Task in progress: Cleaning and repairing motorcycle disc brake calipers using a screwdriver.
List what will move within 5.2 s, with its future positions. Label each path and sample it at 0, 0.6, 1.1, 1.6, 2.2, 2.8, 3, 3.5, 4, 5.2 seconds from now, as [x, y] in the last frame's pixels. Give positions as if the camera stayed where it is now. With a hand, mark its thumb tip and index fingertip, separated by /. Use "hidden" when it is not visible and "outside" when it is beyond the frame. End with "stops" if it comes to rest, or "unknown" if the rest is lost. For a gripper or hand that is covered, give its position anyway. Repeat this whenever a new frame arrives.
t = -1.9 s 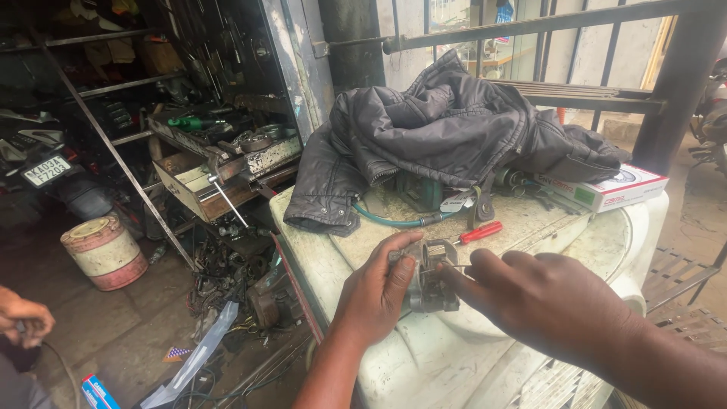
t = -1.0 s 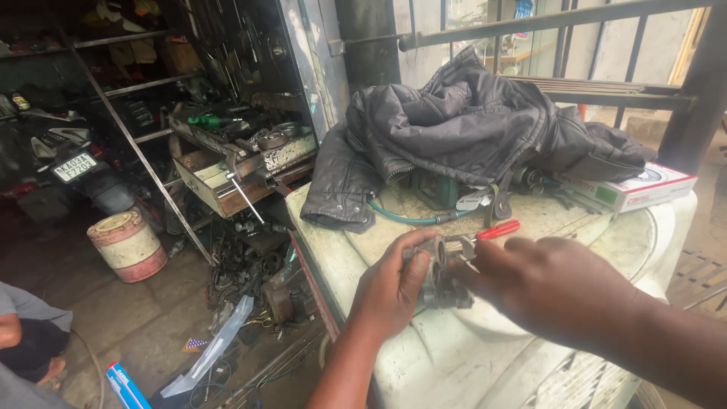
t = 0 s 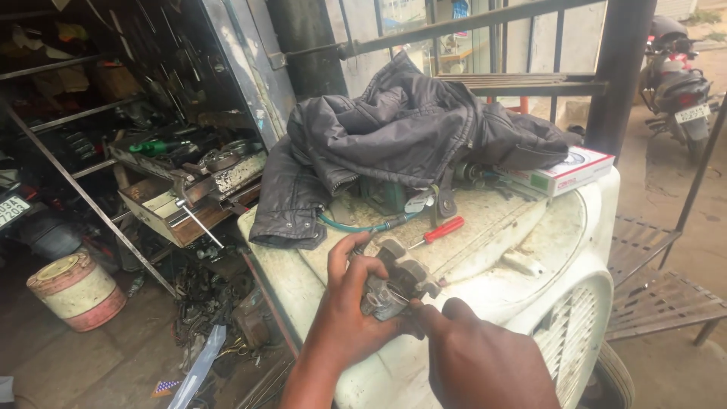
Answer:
grey metal brake caliper: [395, 284] [381, 280] [383, 278] [384, 283] [376, 261] [372, 273] [371, 271] [360, 277] [361, 275] [359, 271]
thin metal pick: [401, 298] [388, 292] [389, 296] [390, 299] [385, 278] [403, 292] hidden hidden hidden hidden
left hand: [422, 330]/[382, 274] [413, 320]/[368, 271] [416, 326]/[368, 274] [413, 317]/[368, 273] [405, 294]/[363, 257] [401, 306]/[355, 268] [404, 306]/[356, 261] [398, 311]/[350, 261] [398, 309]/[342, 240] [392, 304]/[341, 237]
right hand: [444, 338]/[424, 311] [441, 324]/[410, 286] [437, 331]/[404, 290] [437, 329]/[403, 289] [434, 323]/[408, 294] [444, 312]/[410, 297] [425, 312]/[406, 294] [401, 306]/[387, 292] [399, 309]/[382, 289] [393, 302]/[378, 279]

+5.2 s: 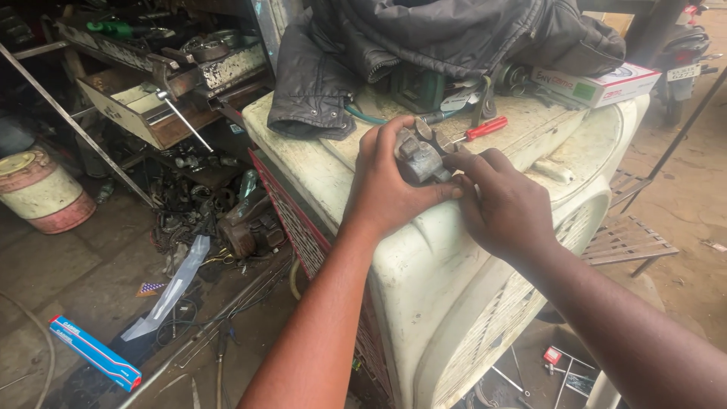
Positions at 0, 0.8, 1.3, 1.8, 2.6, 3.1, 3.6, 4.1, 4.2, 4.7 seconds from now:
grey metal brake caliper: [425, 155] [418, 154] [413, 153] [410, 157] [420, 150] [438, 142] [427, 154] [427, 161] [423, 162] [435, 173]
thin metal pick: hidden hidden hidden hidden hidden hidden hidden [433, 183] [429, 186] [445, 143]
left hand: [458, 190]/[408, 116] [447, 194]/[408, 118] [444, 196]/[403, 118] [429, 189]/[403, 126] [437, 190]/[400, 112] [463, 180]/[437, 116] [436, 151]/[427, 121] [426, 123]/[423, 116] [421, 128]/[421, 116] [423, 142]/[426, 109]
right hand: [462, 186]/[449, 161] [462, 181]/[449, 163] [460, 182]/[445, 163] [470, 187]/[443, 165] [480, 171]/[455, 173] [476, 152]/[475, 153] [502, 195]/[458, 168] [483, 209]/[449, 178] [479, 216]/[448, 192] [508, 188]/[489, 165]

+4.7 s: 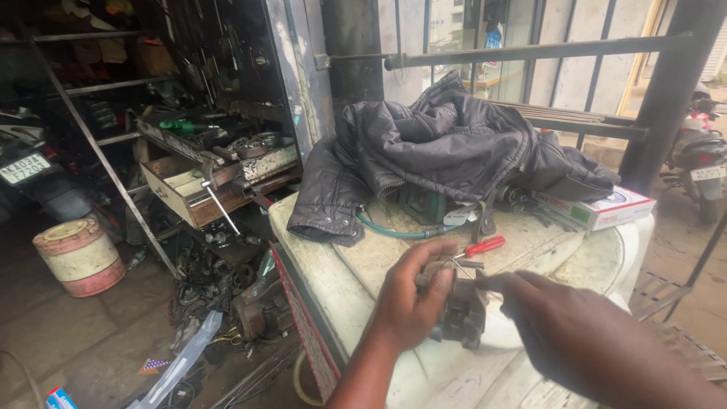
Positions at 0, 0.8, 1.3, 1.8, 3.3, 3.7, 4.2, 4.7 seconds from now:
grey metal brake caliper: [458, 301] [466, 287] [440, 246] [438, 239] [438, 241] [451, 238] stops
left hand: [448, 275]/[451, 246] [475, 267]/[451, 245] [438, 233]/[443, 208] [441, 221]/[443, 204] [420, 221]/[428, 210] [425, 225]/[438, 205] [426, 224]/[430, 189] [426, 227]/[436, 191]
right hand: [521, 318]/[504, 292] [512, 305]/[486, 277] [494, 271]/[457, 230] [495, 263]/[447, 224] [490, 275]/[454, 232] [485, 266]/[450, 242] [486, 276]/[467, 232] [497, 272]/[469, 225]

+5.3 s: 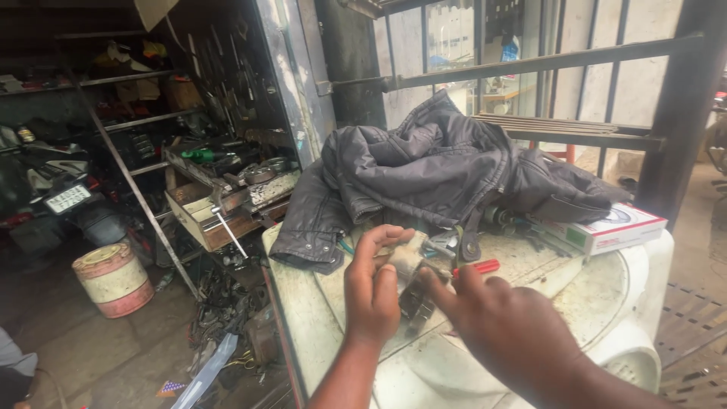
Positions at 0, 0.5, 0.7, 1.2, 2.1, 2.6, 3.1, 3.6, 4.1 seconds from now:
grey metal brake caliper: [412, 279] [412, 289] [404, 281] [374, 267] [408, 286] [404, 288] [403, 283] [407, 276] [402, 272]
left hand: [385, 270]/[397, 230] [383, 277]/[398, 238] [379, 273]/[392, 236] [362, 268]/[367, 266] [381, 279]/[396, 238] [372, 282]/[392, 248] [369, 283]/[394, 256] [373, 284]/[395, 252] [388, 301]/[393, 230]
right hand: [467, 318]/[432, 276] [448, 309]/[418, 283] [455, 329]/[425, 278] [444, 322]/[417, 291] [460, 320]/[427, 295] [455, 324]/[423, 282] [449, 330]/[418, 274] [462, 319]/[424, 272] [448, 326]/[414, 277]

